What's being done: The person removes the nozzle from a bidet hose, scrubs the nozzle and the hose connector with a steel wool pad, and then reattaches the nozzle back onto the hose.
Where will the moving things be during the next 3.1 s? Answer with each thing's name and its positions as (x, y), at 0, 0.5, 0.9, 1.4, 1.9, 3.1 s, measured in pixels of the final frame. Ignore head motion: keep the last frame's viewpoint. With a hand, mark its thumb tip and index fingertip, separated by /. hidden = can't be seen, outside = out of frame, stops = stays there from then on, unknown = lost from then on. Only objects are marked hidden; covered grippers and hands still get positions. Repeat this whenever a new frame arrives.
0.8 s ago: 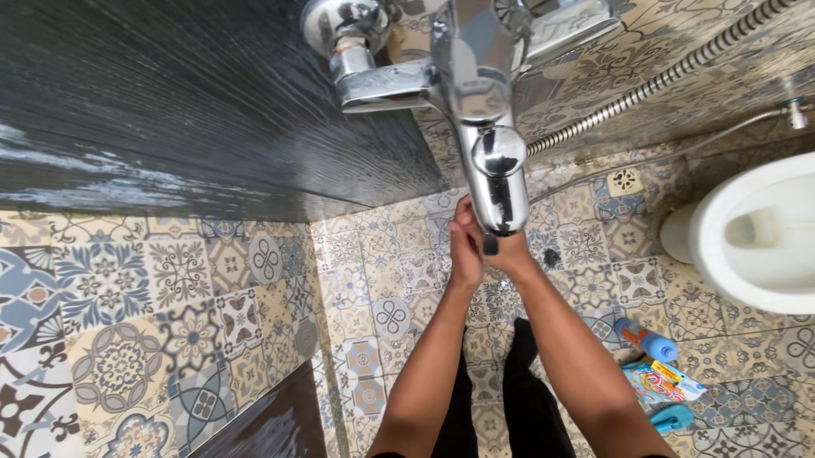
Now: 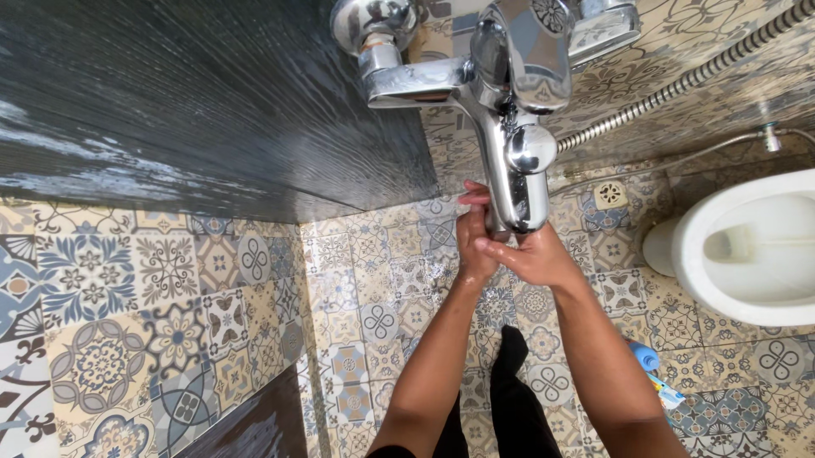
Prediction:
metal bidet nozzle: (498, 229) (489, 218) (487, 216) (478, 213) (469, 210) (473, 219)
left hand: (473, 206)/(502, 222) (500, 227)/(504, 213) (512, 228)/(505, 213) (525, 216)/(520, 198) (478, 223)/(494, 190) (438, 200)/(475, 183)
right hand: (476, 240)/(470, 201) (484, 231)/(470, 204) (486, 235)/(460, 197) (488, 220)/(484, 198) (477, 233)/(478, 209) (462, 237)/(455, 207)

